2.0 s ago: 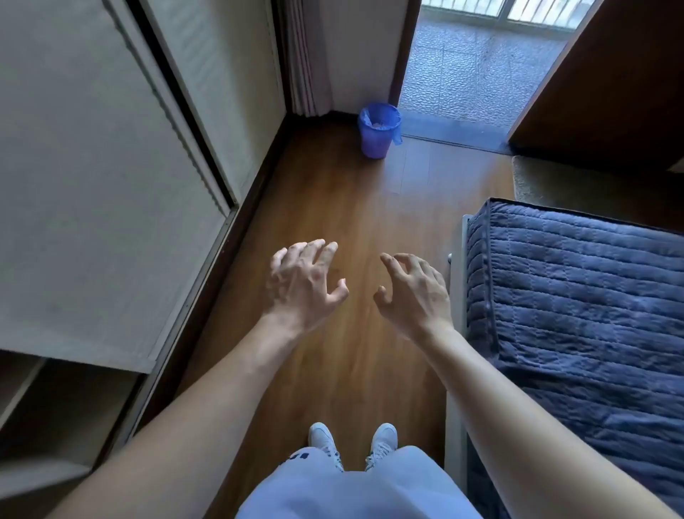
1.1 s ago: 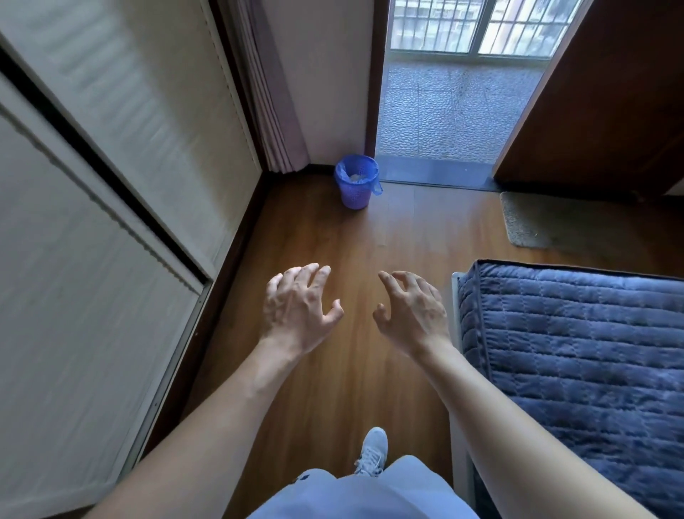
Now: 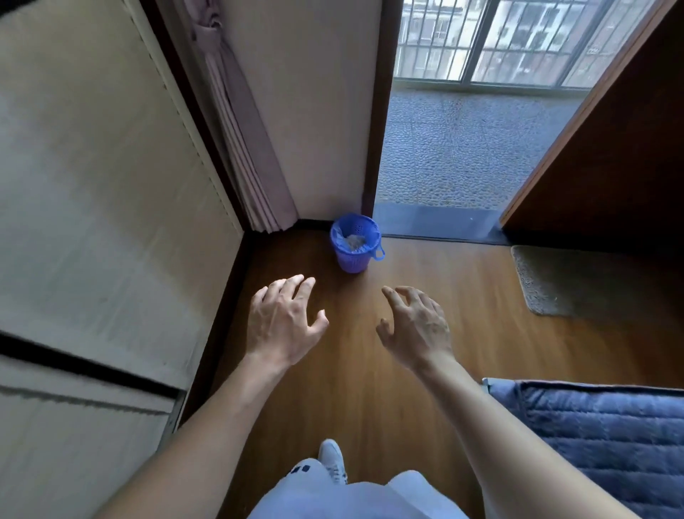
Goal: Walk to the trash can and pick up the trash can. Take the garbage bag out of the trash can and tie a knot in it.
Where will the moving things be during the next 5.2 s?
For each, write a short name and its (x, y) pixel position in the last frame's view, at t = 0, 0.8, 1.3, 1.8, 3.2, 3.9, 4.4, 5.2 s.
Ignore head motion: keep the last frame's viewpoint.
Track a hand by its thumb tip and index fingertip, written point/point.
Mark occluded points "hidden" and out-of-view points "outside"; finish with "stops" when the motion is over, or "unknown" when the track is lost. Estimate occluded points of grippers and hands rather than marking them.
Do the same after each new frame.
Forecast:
left hand: (321, 313)/(307, 284) (336, 177)/(326, 165) (339, 135)/(329, 129) (324, 129)/(320, 123) (330, 232)/(328, 223) (342, 225)/(341, 222) (342, 215)/(342, 215) (341, 215)/(342, 211)
right hand: (384, 322)/(388, 290) (375, 194)/(379, 179) (375, 146)/(377, 135) (366, 136)/(374, 129) (384, 241)/(388, 236) (373, 226)/(372, 226) (373, 239)/(371, 241) (376, 220)/(378, 223)

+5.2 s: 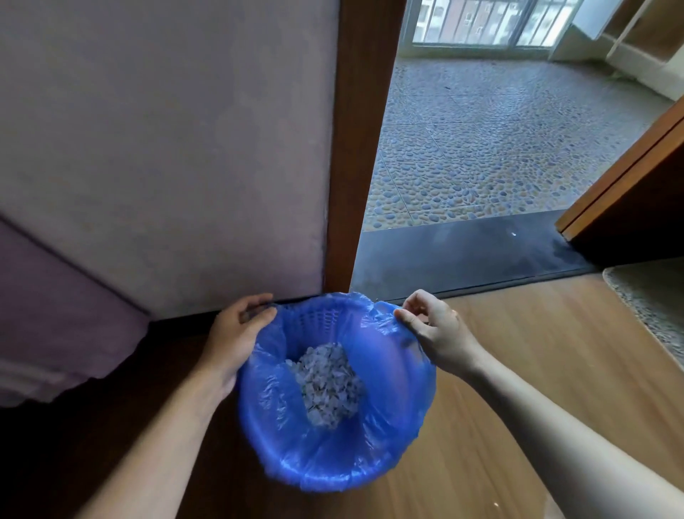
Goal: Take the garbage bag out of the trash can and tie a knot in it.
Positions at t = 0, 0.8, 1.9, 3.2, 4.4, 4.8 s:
blue garbage bag: (335, 388) (328, 382) (332, 412) (335, 386) (329, 396) (330, 404)
left hand: (275, 314)/(274, 299) (277, 331)/(262, 297) (244, 354)/(247, 357) (295, 317)/(306, 341) (317, 351)/(330, 339) (321, 385)/(347, 326)
right hand: (396, 311)/(408, 322) (365, 356)/(377, 349) (437, 344)/(442, 366) (347, 328)/(343, 295) (328, 340)/(294, 385) (316, 366)/(316, 364)

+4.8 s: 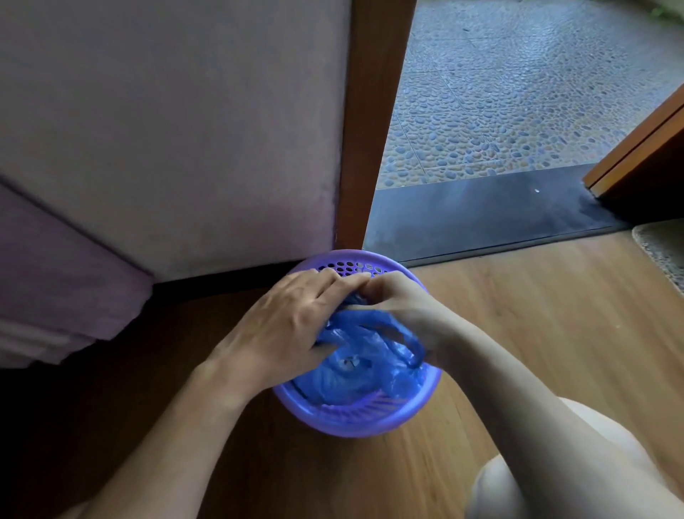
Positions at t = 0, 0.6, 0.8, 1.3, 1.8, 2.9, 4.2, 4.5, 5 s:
blue garbage bag: (355, 360) (344, 364) (349, 357) (358, 325) (348, 355) (346, 352) (344, 349) (345, 350) (342, 338)
left hand: (340, 343)/(368, 278) (343, 324)/(353, 326) (345, 326)/(346, 337) (347, 309)/(348, 291) (333, 302)/(338, 292) (349, 299)/(353, 293) (295, 307)/(282, 318) (281, 331)/(272, 346) (257, 265)/(234, 287)
right hand: (335, 321)/(333, 320) (339, 322)/(351, 299) (338, 313)/(368, 322) (368, 242)/(364, 252) (334, 315)/(340, 304) (351, 316)/(363, 294) (399, 324)/(413, 335) (392, 292)/(396, 318) (418, 239)/(414, 246)

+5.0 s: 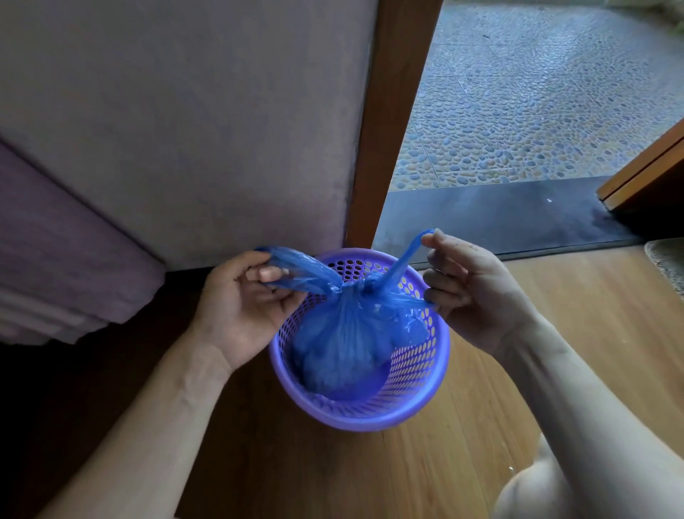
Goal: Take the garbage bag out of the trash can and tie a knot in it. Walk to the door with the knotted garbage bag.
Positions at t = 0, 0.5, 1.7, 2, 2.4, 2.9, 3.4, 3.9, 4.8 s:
blue garbage bag: (349, 332) (352, 344) (366, 340) (426, 221) hidden hidden hidden hidden hidden
left hand: (270, 256)/(248, 277) (256, 278)/(244, 297) (342, 219)/(346, 243) (372, 12)/(380, 69) unknown
right hand: (429, 239)/(425, 245) (445, 292)/(473, 297) (393, 231)/(386, 255) (455, 60)/(465, 82) unknown

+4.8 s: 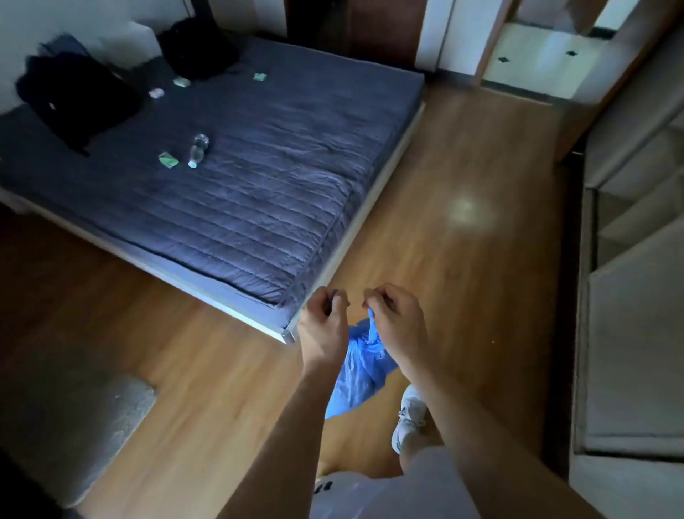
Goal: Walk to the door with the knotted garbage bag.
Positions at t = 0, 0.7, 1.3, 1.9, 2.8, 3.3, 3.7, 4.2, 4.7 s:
blue garbage bag: (358, 369) (518, 220) (537, 153) (544, 74) (587, 35) (571, 13) outside outside outside
left hand: (338, 298)/(343, 312) (505, 181)/(511, 190) (536, 122)/(540, 127) (547, 53)/(543, 61) (581, 19)/(587, 20) outside outside outside outside
right hand: (369, 294)/(368, 311) (532, 185)/(532, 190) (554, 124)/(549, 128) (560, 64)/(558, 64) (598, 24)/(593, 29) (583, 1)/(580, 2) outside outside outside

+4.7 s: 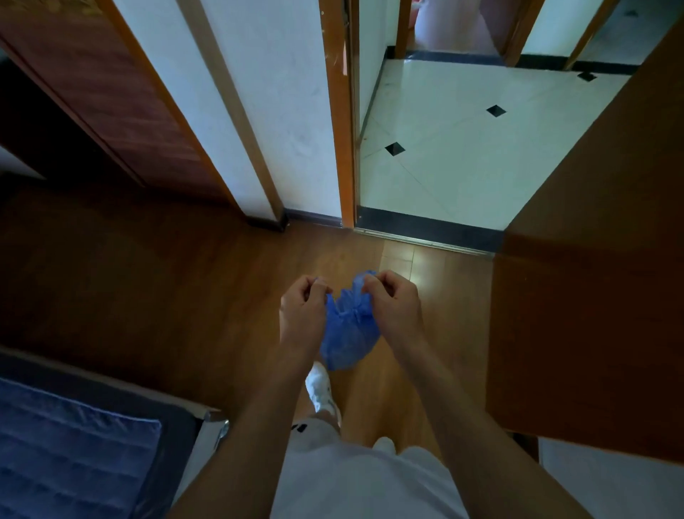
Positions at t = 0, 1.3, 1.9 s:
blue garbage bag: (349, 326) (302, 168) (328, 182)
left hand: (321, 281)/(333, 296) (286, 144)/(291, 149) (319, 171)/(319, 174)
right hand: (367, 277)/(363, 292) (322, 148)/(319, 153) (340, 172)/(338, 178)

